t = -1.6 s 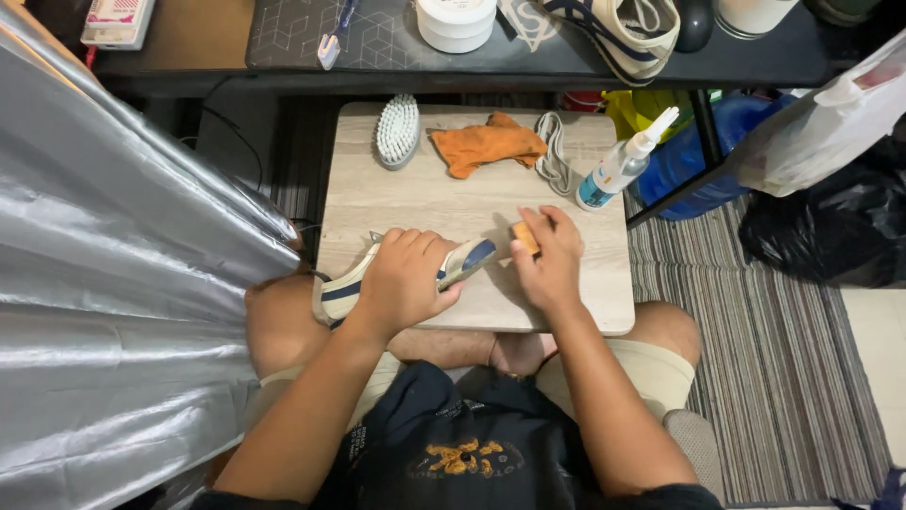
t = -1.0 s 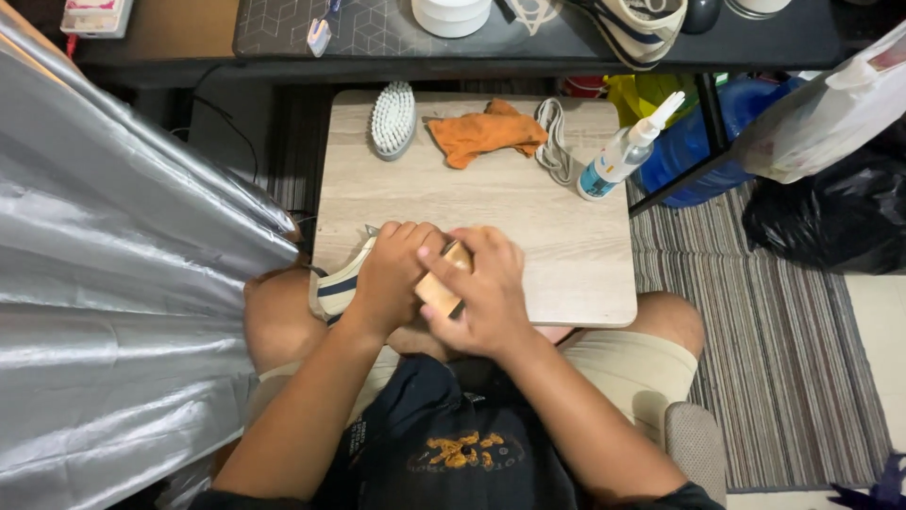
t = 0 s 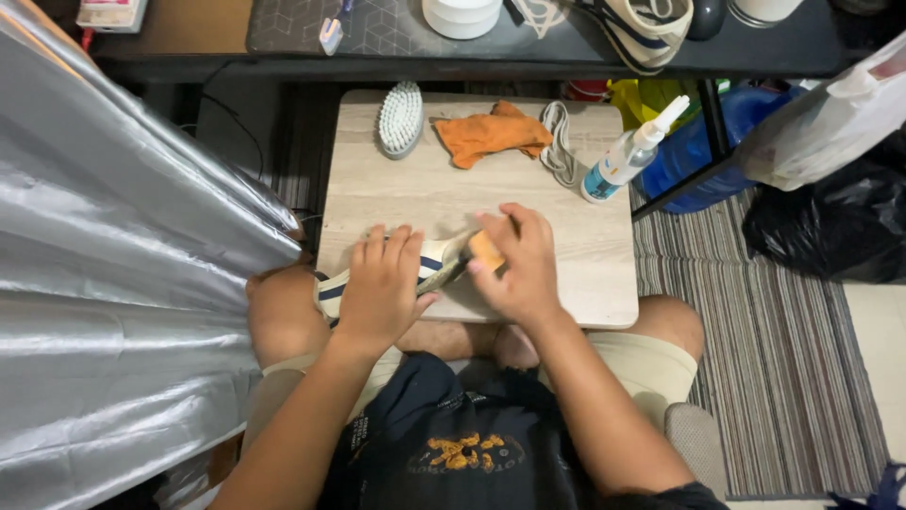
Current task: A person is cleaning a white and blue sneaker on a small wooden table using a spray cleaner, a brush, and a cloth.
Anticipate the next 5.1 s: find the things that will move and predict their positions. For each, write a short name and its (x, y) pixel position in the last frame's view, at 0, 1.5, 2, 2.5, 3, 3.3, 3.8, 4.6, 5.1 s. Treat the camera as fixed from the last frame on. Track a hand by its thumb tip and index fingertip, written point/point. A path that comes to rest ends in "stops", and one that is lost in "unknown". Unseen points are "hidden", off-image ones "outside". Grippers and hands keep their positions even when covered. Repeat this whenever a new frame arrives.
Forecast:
small wooden brush: (494, 245) (447, 282) (524, 233) (461, 274) (508, 240) (519, 232) (455, 280) (495, 256) (498, 259)
left hand: (431, 299)/(420, 235) (427, 286)/(426, 243) (436, 296)/(427, 243) (432, 275)/(428, 243) (436, 294)/(425, 241) (436, 298)/(429, 242) (419, 281)/(430, 244) (437, 298)/(431, 245) (439, 294)/(429, 243)
right hand: (466, 265)/(478, 216) (416, 318)/(416, 264) (509, 244)/(511, 208) (429, 307)/(432, 250) (485, 254)/(493, 213) (502, 241)/(505, 209) (426, 316)/(429, 268) (468, 276)/(479, 231) (471, 280)/(475, 232)

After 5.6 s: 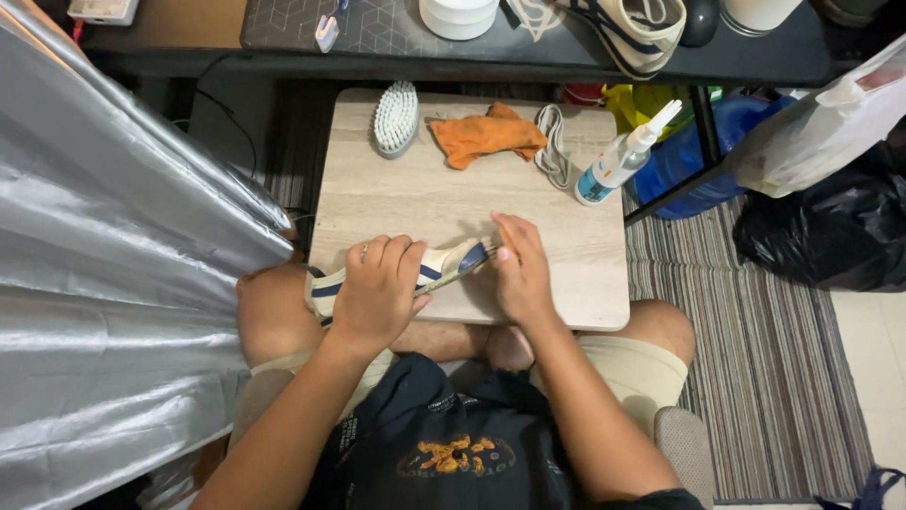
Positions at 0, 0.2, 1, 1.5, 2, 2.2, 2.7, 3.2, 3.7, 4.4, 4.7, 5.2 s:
small wooden brush: (508, 239) (484, 258) (504, 243) (500, 249) (477, 265) (511, 238) (481, 263) (481, 263) (500, 246) (491, 257) (521, 234) (454, 283)
left hand: (430, 297)/(421, 244) (431, 299)/(423, 245) (427, 300)/(419, 244) (425, 301)/(422, 247) (428, 295)/(421, 246) (431, 294)/(421, 244) (423, 297)/(421, 244) (429, 293)/(421, 244) (432, 298)/(422, 245) (429, 295)/(421, 244) (426, 298)/(420, 245) (422, 276)/(420, 249)
right hand: (501, 249)/(492, 215) (458, 277)/(466, 232) (484, 253)/(488, 214) (488, 259)/(482, 224) (452, 290)/(456, 242) (497, 245)/(494, 214) (457, 281)/(464, 239) (455, 284)/(460, 236) (486, 253)/(484, 218) (468, 277)/(472, 230) (509, 241)/(511, 208) (423, 311)/(425, 263)

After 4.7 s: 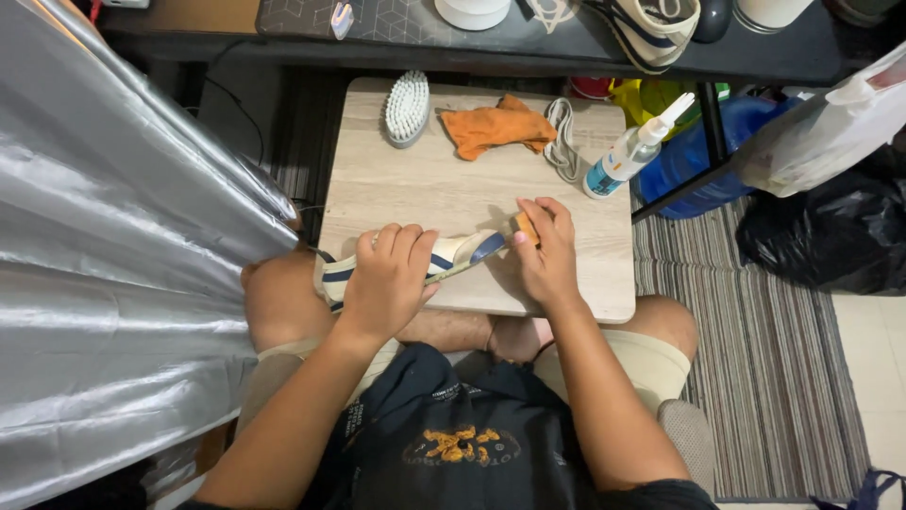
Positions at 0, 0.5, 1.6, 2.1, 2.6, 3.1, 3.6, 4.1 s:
small wooden brush: (531, 225) (466, 270) (492, 258) (508, 241) (505, 245) (485, 254) (525, 229) (470, 264)
left hand: (436, 286)/(432, 233) (433, 263)/(432, 237) (439, 284)/(436, 235) (438, 284)/(437, 236) (438, 285)/(437, 236) (449, 280)/(437, 234) stops
right hand: (519, 232)/(522, 199) (435, 297)/(438, 249) (470, 279)/(473, 231) (484, 256)/(491, 216) (486, 258)/(495, 222) (455, 274)/(465, 230) (509, 235)/(515, 209) (438, 291)/(443, 243)

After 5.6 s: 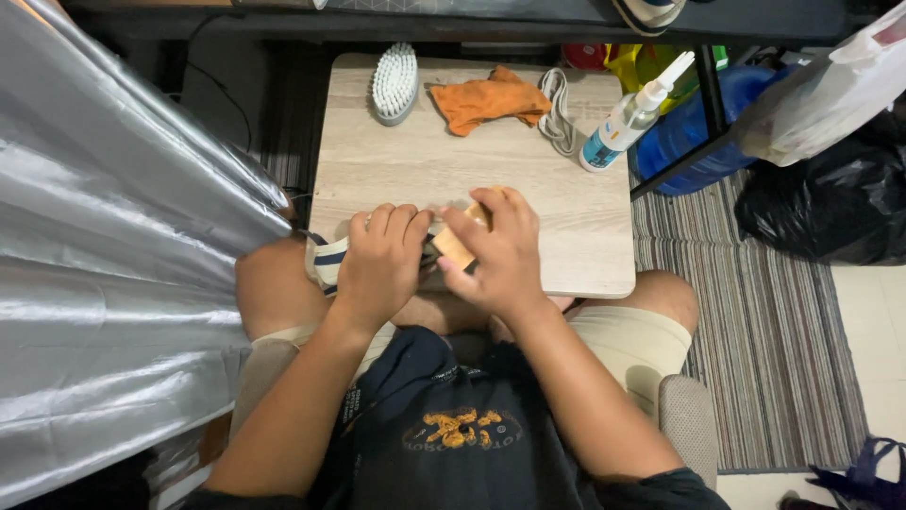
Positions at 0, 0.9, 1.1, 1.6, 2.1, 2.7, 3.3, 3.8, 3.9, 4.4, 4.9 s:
small wooden brush: (464, 234) (487, 226) (445, 252) (515, 208) (498, 219) (468, 240) (519, 207) (473, 240) (498, 231) (499, 220) (476, 238)
left hand: (420, 240)/(426, 212) (424, 268)/(428, 213) (433, 254)/(424, 215) (429, 268)/(427, 213) (428, 268)/(429, 213) (435, 255)/(424, 214) (428, 269)/(427, 214) (439, 259)/(424, 214) (443, 261)/(426, 210) (441, 261)/(427, 210) (422, 248)/(427, 211)
right hand: (433, 261)/(442, 210) (465, 240)/(473, 202) (412, 285)/(414, 229) (506, 216)/(500, 188) (476, 231)/(481, 194) (440, 264)/(443, 214) (511, 218)/(506, 187) (444, 268)/(450, 216) (474, 250)/(481, 205) (475, 232)/(482, 192) (451, 259)/(451, 215)

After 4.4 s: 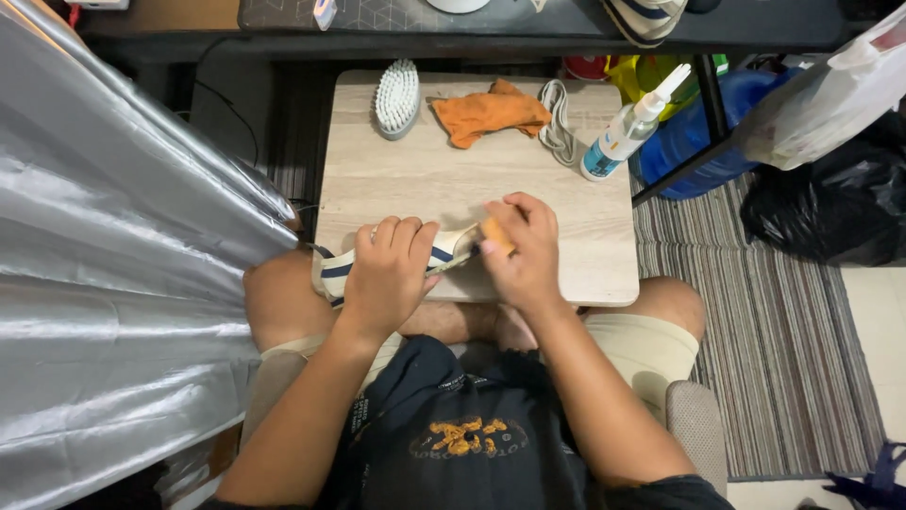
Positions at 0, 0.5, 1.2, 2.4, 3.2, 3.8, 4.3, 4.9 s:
small wooden brush: (503, 231) (480, 249) (500, 238) (485, 249) (538, 213) (454, 262) (518, 222) (468, 258)
left hand: (446, 272)/(432, 223) (428, 260)/(432, 224) (448, 273)/(433, 224) (450, 271)/(434, 224) (447, 274)/(434, 226) (431, 259)/(431, 230) (444, 274)/(434, 226) (437, 260)/(434, 226)
right hand: (480, 243)/(486, 204) (456, 271)/(456, 227) (476, 249)/(482, 211) (459, 266)/(469, 232) (521, 220)/(526, 191) (422, 293)/(428, 237) (494, 233)/(505, 193) (435, 282)/(440, 230)

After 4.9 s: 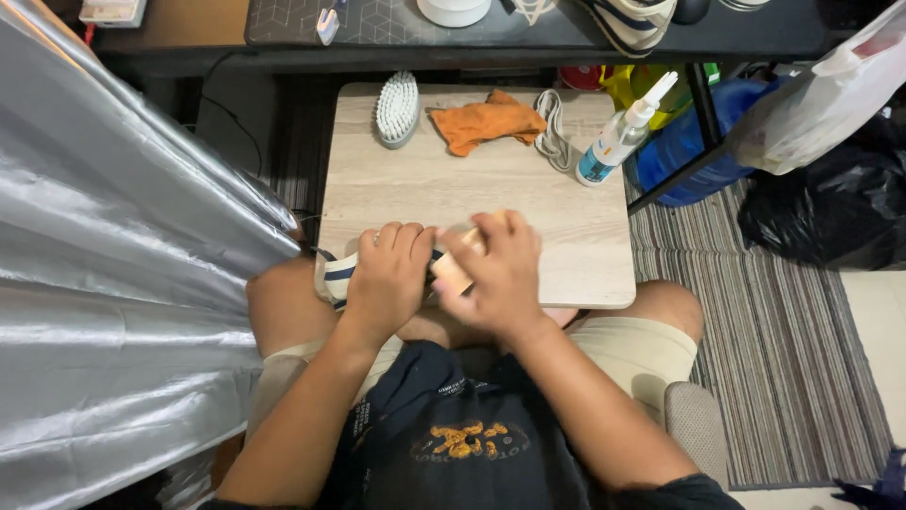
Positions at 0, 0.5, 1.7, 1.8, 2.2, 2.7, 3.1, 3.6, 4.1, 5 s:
small wooden brush: (464, 259) (510, 229) (490, 244) (509, 231) (508, 229) (471, 257) (532, 217) (463, 260) (508, 232) (459, 262)
left hand: (434, 263)/(431, 230) (448, 272)/(431, 228) (448, 272)/(432, 227) (447, 274)/(431, 228) (450, 276)/(434, 227) (446, 264)/(429, 229) (449, 274)/(432, 224) (429, 260)/(431, 231) (440, 279)/(432, 230) (428, 263)/(432, 231)
right hand: (432, 284)/(437, 233) (490, 239)/(495, 202) (463, 263)/(471, 218) (486, 240)/(493, 203) (492, 236)/(494, 203) (438, 283)/(444, 233) (514, 223)/(524, 192) (428, 284)/(435, 236) (482, 244)/(490, 207) (424, 290)/(433, 241)

